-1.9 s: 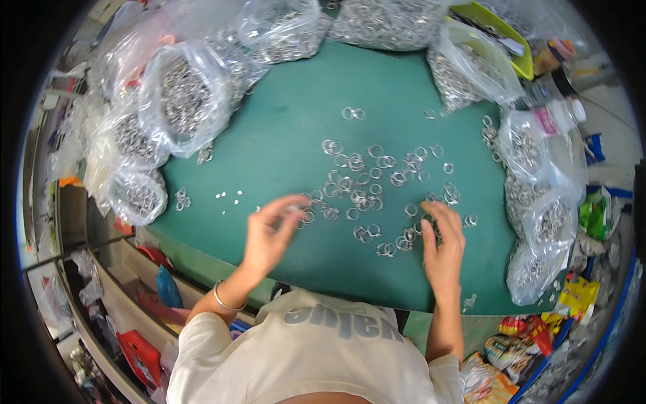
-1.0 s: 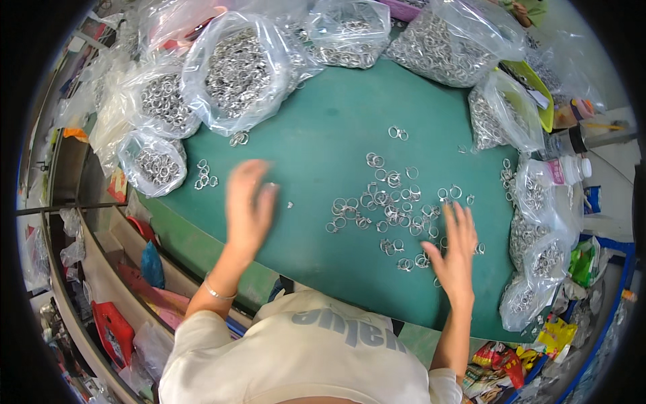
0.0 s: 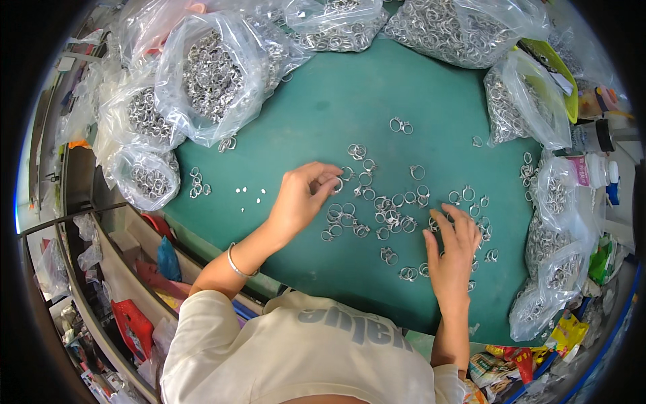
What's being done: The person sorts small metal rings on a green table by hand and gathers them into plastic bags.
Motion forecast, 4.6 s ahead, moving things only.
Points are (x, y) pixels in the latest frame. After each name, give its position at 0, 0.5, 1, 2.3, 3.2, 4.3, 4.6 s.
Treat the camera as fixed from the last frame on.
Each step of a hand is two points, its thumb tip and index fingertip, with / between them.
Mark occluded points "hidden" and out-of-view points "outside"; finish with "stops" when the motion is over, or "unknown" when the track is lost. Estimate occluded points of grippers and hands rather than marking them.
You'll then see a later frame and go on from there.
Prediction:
left hand: (331, 183)/(337, 171) (323, 182)/(328, 163) (206, 187)/(202, 185) (376, 208)/(402, 176) (361, 286)/(391, 265) (321, 258)/(334, 244) (342, 253)/(355, 238)
right hand: (429, 235)/(437, 215) (455, 244)/(463, 226) (462, 256)/(470, 239) (454, 250)/(472, 220) (412, 312)/(432, 290) (462, 272)/(489, 246) (469, 272)/(485, 248)

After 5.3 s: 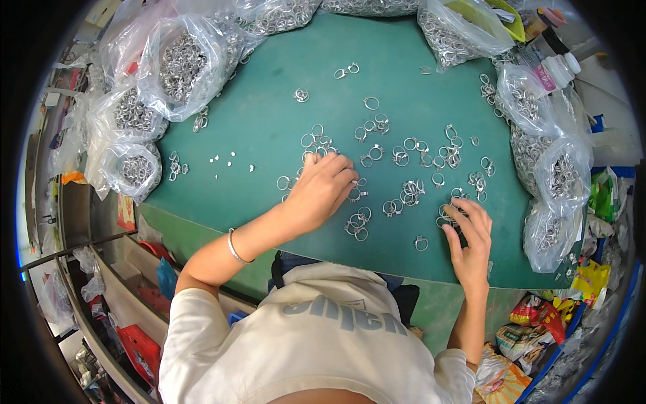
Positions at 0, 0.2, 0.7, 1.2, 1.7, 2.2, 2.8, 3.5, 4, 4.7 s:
handful of metal rings: hidden hidden hidden hidden (440, 216) (440, 216) (403, 246) (379, 268) (365, 270) (346, 276)
left hand: (348, 186)/(356, 179) (346, 166)/(350, 160) outside outside (378, 233)/(400, 207) (385, 298)/(398, 297) (385, 243)/(415, 264) (376, 244)/(398, 258) (373, 256)/(387, 265) (362, 262)/(372, 269)
right hand: (448, 225)/(451, 209) (453, 226)/(459, 208) (456, 222)/(475, 202) (446, 218)/(476, 188) (458, 183)/(475, 146) (441, 237)/(457, 185) (396, 274)/(399, 246) (388, 259)/(390, 225) (428, 181)/(440, 145) (428, 166)/(427, 167)

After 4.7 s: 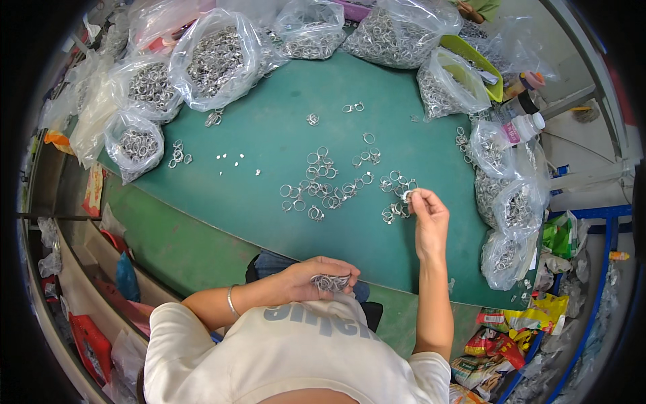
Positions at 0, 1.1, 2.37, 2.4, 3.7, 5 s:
handful of metal rings: (329, 283) (342, 186) hidden hidden hidden hidden
handful of metal rings: (397, 195) (397, 195) (380, 218) (377, 224) (323, 147) hidden
left hand: (347, 269)/(355, 277) (355, 159)/(366, 163) (312, 275)/(328, 281) (317, 273)/(333, 280) (327, 122)/(334, 132) (328, 150)/(347, 125)
right hand: (408, 195)/(406, 196) (373, 225)/(391, 179) (368, 234)/(372, 209) (366, 240)/(369, 216) (384, 213)/(383, 205) (364, 149)/(356, 138)

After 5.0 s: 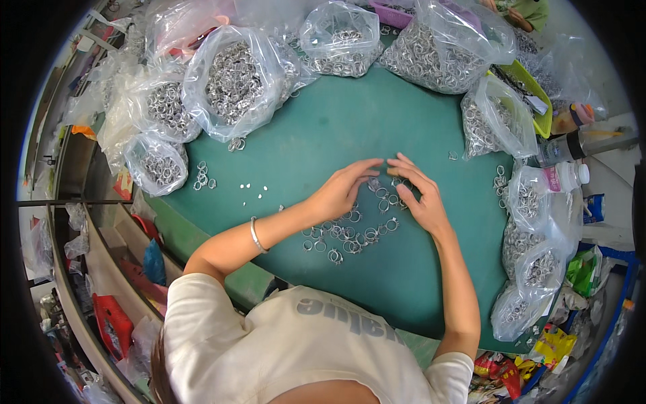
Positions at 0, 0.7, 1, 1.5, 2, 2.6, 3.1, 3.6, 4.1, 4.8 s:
large handful of metal rings: (355, 224) (342, 227) (342, 227) (342, 227) (342, 227) (342, 227) (340, 230) (336, 257) (326, 298) (324, 298)
left hand: (355, 184)/(377, 159) (333, 315)/(348, 310) (332, 296)/(348, 305) (348, 298)/(361, 301) (343, 291)/(359, 298) (345, 294)/(359, 298) (338, 280)/(359, 296) (336, 273)/(360, 293) (334, 273)/(346, 287) (335, 274)/(348, 284)
right hand: (393, 190)/(387, 175) (383, 263)/(382, 243) (363, 296)/(363, 283) (381, 251)/(379, 236) (354, 301)/(346, 298) (398, 243)/(402, 236) (334, 262)/(346, 230) (329, 284)/(328, 249) (331, 321)/(318, 307) (327, 320)/(311, 306)

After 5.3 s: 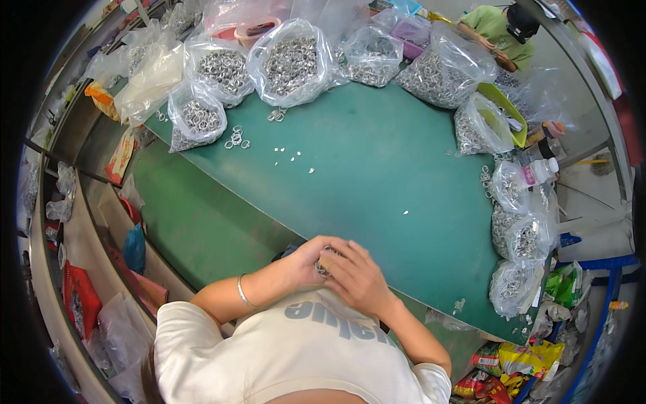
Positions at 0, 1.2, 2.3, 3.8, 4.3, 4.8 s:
clear plastic bag of rings: (481, 125) (481, 125) (480, 130) (498, 256) (500, 229) (500, 229)
large handful of metal rings: (326, 262) (400, 169) hidden hidden hidden hidden
loose pile of metal rings: hidden hidden hidden (492, 144) (487, 145) (484, 162)
left hand: (343, 242)/(359, 250) (409, 149)/(419, 156) (474, 110)/(460, 112) (472, 139)/(476, 127) (480, 136)/(478, 125) (485, 143)/(490, 137)
right hand: (329, 281)/(325, 259) (424, 162)/(426, 154) (488, 135)/(505, 145) (526, 265)/(534, 260) (491, 159)/(504, 162) (493, 155)/(503, 158)

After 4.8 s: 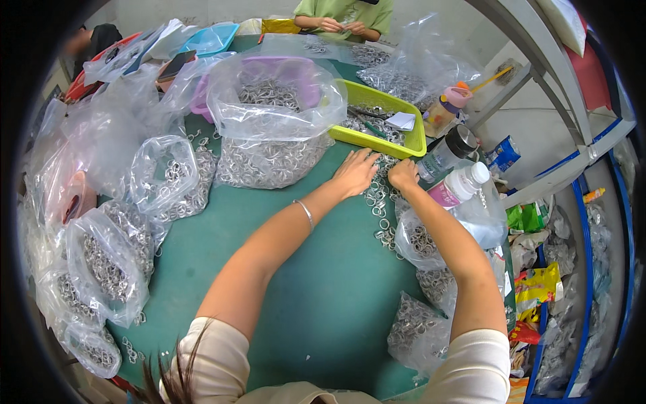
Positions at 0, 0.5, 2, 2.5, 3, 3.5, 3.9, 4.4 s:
loose pile of metal rings: (381, 187) (367, 203) (351, 213) (349, 228) (348, 230) (334, 215) stops
left hand: (373, 167)/(376, 155) (372, 165)/(379, 155) (378, 221)/(392, 211) (391, 186)/(411, 178) (349, 199)/(351, 192) (393, 236)/(396, 223) (375, 234)/(381, 231) (402, 245)/(405, 221)
right hand: (390, 169)/(403, 161) (378, 167)/(385, 156) (391, 277)/(388, 247) (392, 225)/(386, 209) (383, 198)/(381, 190) (393, 278)/(404, 250) (401, 248)/(396, 225) (442, 231)/(441, 218)

